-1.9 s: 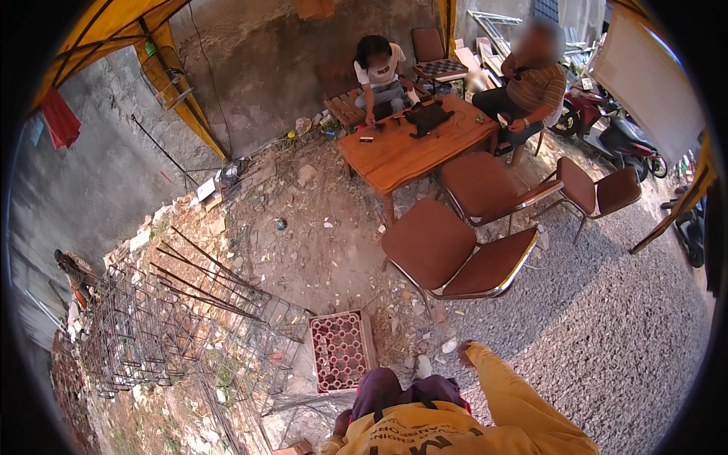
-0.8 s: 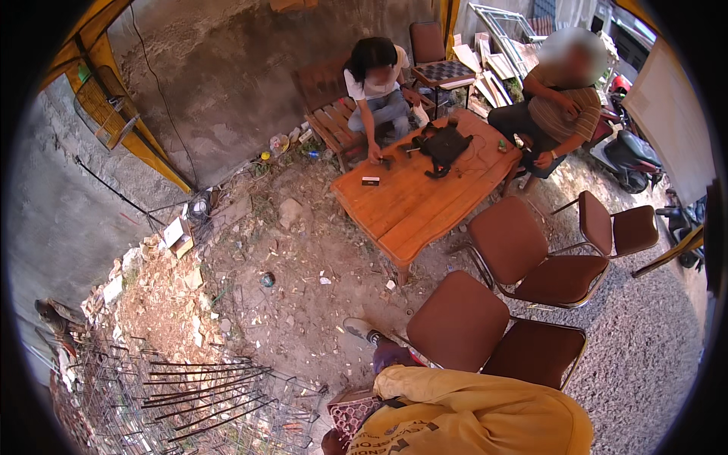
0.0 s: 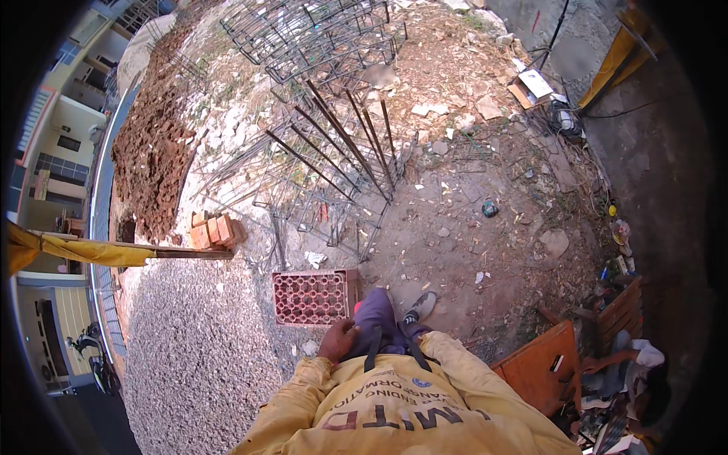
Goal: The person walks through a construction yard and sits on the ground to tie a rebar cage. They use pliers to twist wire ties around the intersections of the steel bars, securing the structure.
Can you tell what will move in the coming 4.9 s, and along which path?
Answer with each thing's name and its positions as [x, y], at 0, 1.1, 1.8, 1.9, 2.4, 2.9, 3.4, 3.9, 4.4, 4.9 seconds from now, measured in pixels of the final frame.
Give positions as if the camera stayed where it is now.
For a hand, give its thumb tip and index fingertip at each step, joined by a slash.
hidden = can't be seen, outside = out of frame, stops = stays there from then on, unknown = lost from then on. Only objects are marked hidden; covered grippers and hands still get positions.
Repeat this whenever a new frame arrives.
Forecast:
left hand: [357, 326]/[352, 321] [318, 281]/[320, 295] [291, 263]/[291, 273] [283, 258]/[285, 263] [269, 237]/[273, 237] [275, 233]/[275, 231] [275, 238]/[275, 244] [283, 242]/[279, 245] [285, 244]/[282, 246] [255, 261]/[254, 263]
right hand: [409, 335]/[409, 332] [407, 239]/[408, 236] [374, 241]/[383, 242] [364, 239]/[373, 241] [323, 232]/[332, 236] [340, 246]/[349, 249] [362, 266]/[370, 268] [354, 264]/[359, 266] [343, 257]/[347, 258] [336, 228]/[340, 228]

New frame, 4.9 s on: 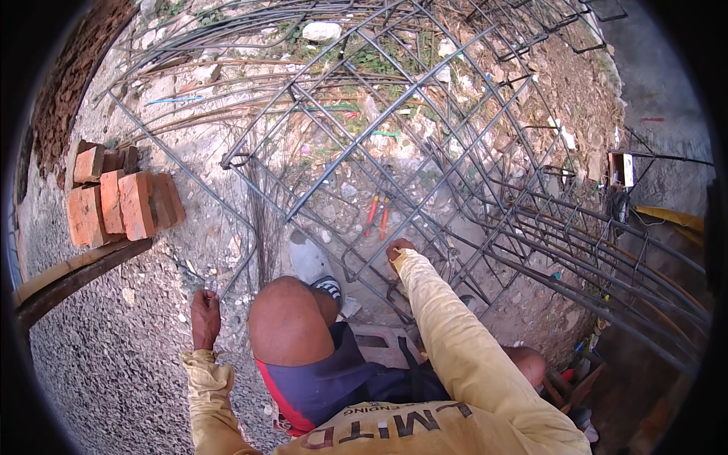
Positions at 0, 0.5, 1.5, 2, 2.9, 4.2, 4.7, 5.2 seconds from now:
orange-handled pliers: [379, 210] [379, 210] [392, 255] [424, 276] [426, 305] [424, 364] [431, 396] [428, 398]
thin piece of tie wire: [207, 289] [216, 314] [240, 367] [324, 362] [433, 438] [427, 378] [428, 366] [428, 372]
left hand: [215, 297]/[213, 298] [242, 402]/[242, 404] [240, 375]/[243, 369] [299, 396]/[301, 349] [444, 450]/[451, 420] [427, 393]/[430, 356] [424, 382]/[426, 349] [424, 384]/[426, 353]
right hand: [387, 247]/[390, 246] [381, 234]/[386, 233] [400, 244]/[403, 246] [437, 294]/[426, 296] [462, 330]/[463, 307] [415, 358]/[406, 343] [423, 390]/[418, 368] [433, 380]/[420, 376]

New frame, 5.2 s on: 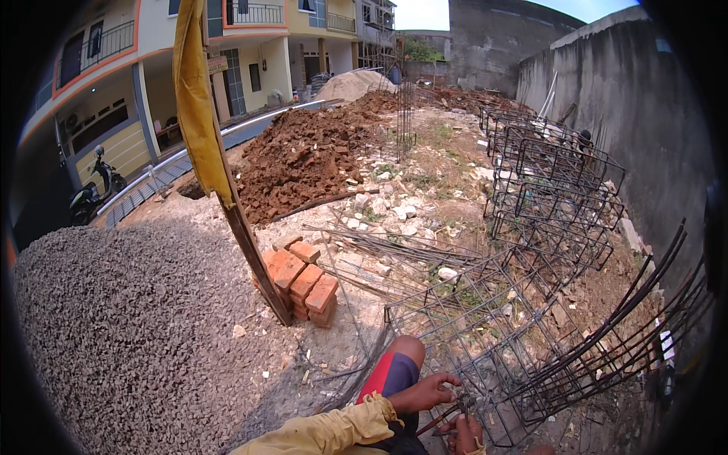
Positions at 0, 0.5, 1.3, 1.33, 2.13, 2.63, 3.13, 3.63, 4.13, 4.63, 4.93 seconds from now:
orange-handled pliers: [455, 412] [469, 389] [450, 409] [453, 410] [452, 407] [460, 416] [461, 420] [533, 431] [474, 397] [480, 402] [474, 403]
thin piece of tie wire: [458, 394] [469, 376] [459, 388] [461, 390] [453, 386] [454, 396] [442, 326] [387, 295] [425, 421] [440, 383] [431, 310]
left hand: [455, 397]/[459, 382] [464, 377]/[465, 366] [461, 380]/[467, 365] [462, 384]/[469, 368] [451, 382]/[456, 370] [451, 402]/[460, 387] [442, 330]/[440, 314] [385, 298]/[384, 298] [418, 424]/[416, 426] [431, 386]/[436, 376] [431, 312]/[429, 306]
right hand: [459, 415]/[450, 418] [469, 396]/[461, 402] [453, 412]/[443, 421] [455, 412]/[445, 420] [450, 416]/[438, 419] [460, 420]/[451, 426] [466, 422]/[458, 430] [552, 431]/[539, 419] [500, 375]/[495, 377] [491, 379]/[496, 377] [485, 383]/[492, 383]

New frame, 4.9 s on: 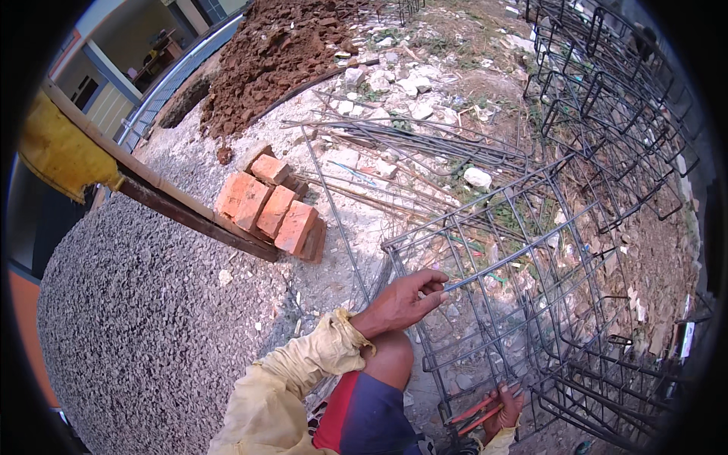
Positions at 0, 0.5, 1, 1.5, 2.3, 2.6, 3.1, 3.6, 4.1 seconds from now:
orange-handled pliers: [486, 408] [536, 240] [528, 228] [522, 219] [519, 215] [519, 213] [549, 231] outside outside
long steel rebar with a bent end: hidden hidden hidden [476, 161] [476, 171] [465, 161] [467, 214] [452, 381] [417, 335]
left hand: [446, 298]/[448, 279] [473, 243]/[473, 231] [455, 196]/[451, 192] [481, 169]/[482, 157] [490, 178]/[475, 179] [468, 162]/[449, 160] [464, 214]/[432, 197] [457, 380]/[444, 365] [363, 285]/[375, 275]
right hand: [507, 385]/[516, 384] [526, 244]/[531, 247] [520, 221]/[524, 226] [516, 218]/[521, 225] [514, 219]/[518, 223] [514, 219]/[520, 222] [559, 207]/[561, 202] outside outside

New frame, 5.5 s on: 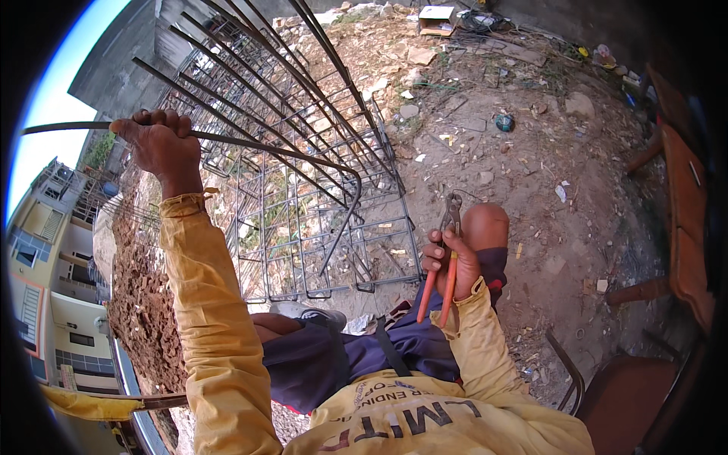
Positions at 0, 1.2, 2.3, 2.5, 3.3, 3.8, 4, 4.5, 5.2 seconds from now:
orange-handled pliers: [445, 251] [454, 271] [447, 257] [448, 256] [445, 255] [444, 255] [442, 255] [441, 256] [443, 196]
long steel rebar with a bent end: [233, 141] [336, 58] [393, 136] [392, 120] [329, 115] [337, 126] [346, 137] [346, 144] [347, 168]
left hand: [110, 127]/[146, 114] [360, 48]/[356, 65] [434, 130]/[419, 135] [423, 117]/[409, 131] [335, 103]/[339, 126] [343, 113]/[355, 139] [353, 123]/[363, 147] [352, 133]/[364, 156] [382, 164]/[390, 185]
right hand: [448, 234]/[450, 231] [459, 239]/[459, 232] [443, 234]/[448, 230] [443, 235]/[449, 232] [439, 236]/[445, 233] [436, 237]/[442, 232] [435, 237]/[442, 233] [435, 235]/[439, 233] [430, 187]/[436, 188]

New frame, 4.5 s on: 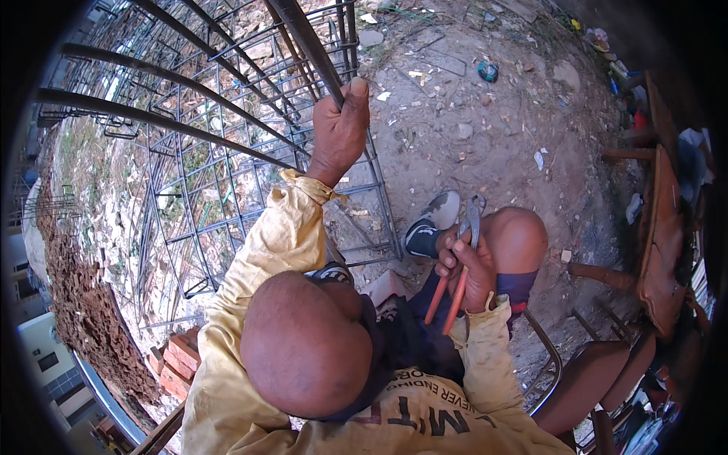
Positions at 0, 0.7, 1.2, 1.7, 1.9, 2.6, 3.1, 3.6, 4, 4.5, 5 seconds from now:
orange-handled pliers: [460, 262] [432, 158] [410, 180] [444, 187] [437, 154] stops
long steel rebar with a bent end: [338, 98] [320, 127] [315, 138] [320, 123] [303, 124] [307, 165] [310, 178] stops
thin piece of tie wire: hidden hidden hidden hidden hidden [379, 153] [359, 159] [370, 160] [368, 153] [367, 164] [369, 160]
left hand: [354, 80]/[362, 117] [377, 123]/[379, 151] [387, 130]/[382, 141] [392, 134]/[387, 149] [381, 138]/[377, 151] [362, 163]/[369, 151] [354, 170]/[375, 142] [356, 173]/[376, 149] [359, 174]/[375, 152] [355, 175]/[371, 149] [358, 175]/[376, 145]
right hand: [459, 242]/[464, 239] [422, 149]/[427, 150] [396, 173]/[401, 174] [439, 162]/[446, 174] [396, 130]/[394, 153] [390, 158]/[385, 154] [364, 165]/[355, 163] [378, 155]/[375, 156] [373, 151]/[369, 148] [369, 175]/[358, 157] [370, 167]/[362, 157]

